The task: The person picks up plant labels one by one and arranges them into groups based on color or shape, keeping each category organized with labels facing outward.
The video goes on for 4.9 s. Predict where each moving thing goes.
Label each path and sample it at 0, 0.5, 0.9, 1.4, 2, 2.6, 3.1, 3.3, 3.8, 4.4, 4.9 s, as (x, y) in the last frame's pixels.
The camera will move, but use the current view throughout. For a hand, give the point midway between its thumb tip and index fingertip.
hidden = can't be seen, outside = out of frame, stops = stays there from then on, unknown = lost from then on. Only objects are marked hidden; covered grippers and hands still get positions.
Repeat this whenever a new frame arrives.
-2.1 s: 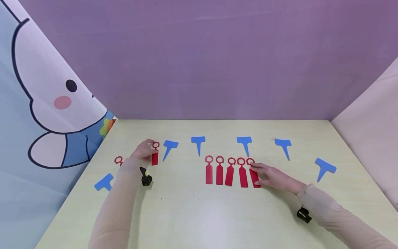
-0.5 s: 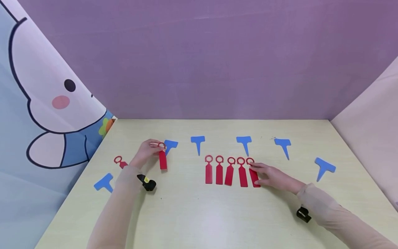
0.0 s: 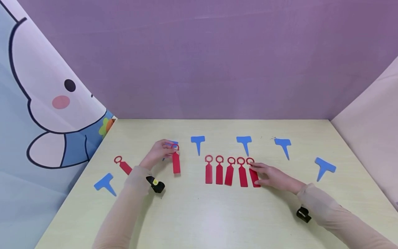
red ring-top plant tag: (176, 161) (188, 165) (196, 167) (198, 170) stops
left hand: (173, 148) (186, 151) (194, 153) (197, 156) (199, 158) (199, 159) (198, 156) (195, 153) (181, 151) (163, 154) (151, 154)

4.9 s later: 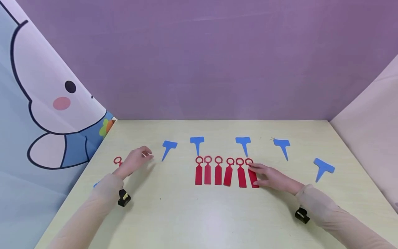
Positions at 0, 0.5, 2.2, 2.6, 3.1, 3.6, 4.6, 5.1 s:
red ring-top plant tag: (119, 163) (119, 163) (125, 168) (124, 167) (124, 168) (125, 167) (126, 168) (133, 167)
left hand: (151, 155) (137, 156) (118, 162) (119, 163) (118, 164) (119, 162) (118, 159) (122, 155)

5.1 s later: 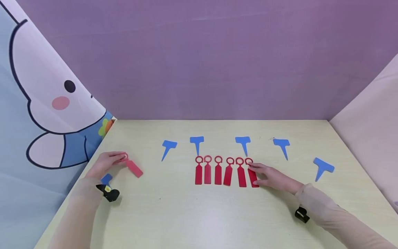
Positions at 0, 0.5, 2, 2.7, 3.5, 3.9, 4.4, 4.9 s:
red ring-top plant tag: (132, 167) (146, 164) (183, 167) (188, 171) stops
left hand: (122, 154) (138, 150) (182, 151) (190, 156) (191, 157) (191, 157) (188, 155) (182, 151)

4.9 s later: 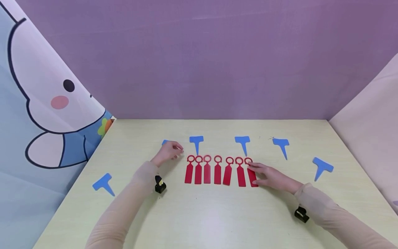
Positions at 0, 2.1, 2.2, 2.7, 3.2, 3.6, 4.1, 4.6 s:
blue T-shaped plant label: (165, 142) (168, 146) (168, 147) (168, 146) (168, 147) (166, 147) (166, 150) (169, 151)
left hand: (182, 151) (165, 142) (165, 142) (165, 142) (166, 143) (165, 144) (162, 144) (162, 145)

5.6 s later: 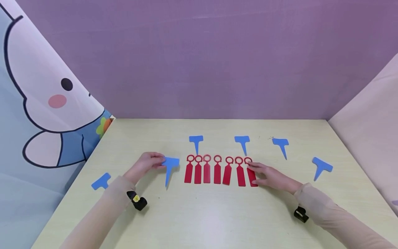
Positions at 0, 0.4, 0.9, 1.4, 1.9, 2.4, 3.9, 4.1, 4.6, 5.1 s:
blue T-shaped plant label: (170, 167) (169, 174) (170, 181) (169, 187) (169, 191) stops
left hand: (162, 159) (162, 167) (162, 173) (162, 179) (162, 183) (162, 185) (149, 182) (143, 180) (129, 178) (115, 175)

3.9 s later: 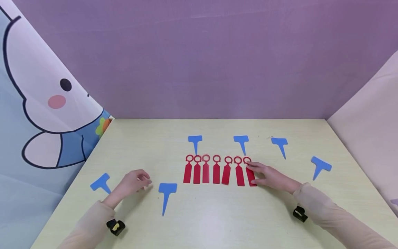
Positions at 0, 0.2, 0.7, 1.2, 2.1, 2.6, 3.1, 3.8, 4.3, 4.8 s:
left hand: (148, 182) (142, 180) (128, 178) (114, 175) (96, 178) (95, 179) (97, 180) (99, 180) stops

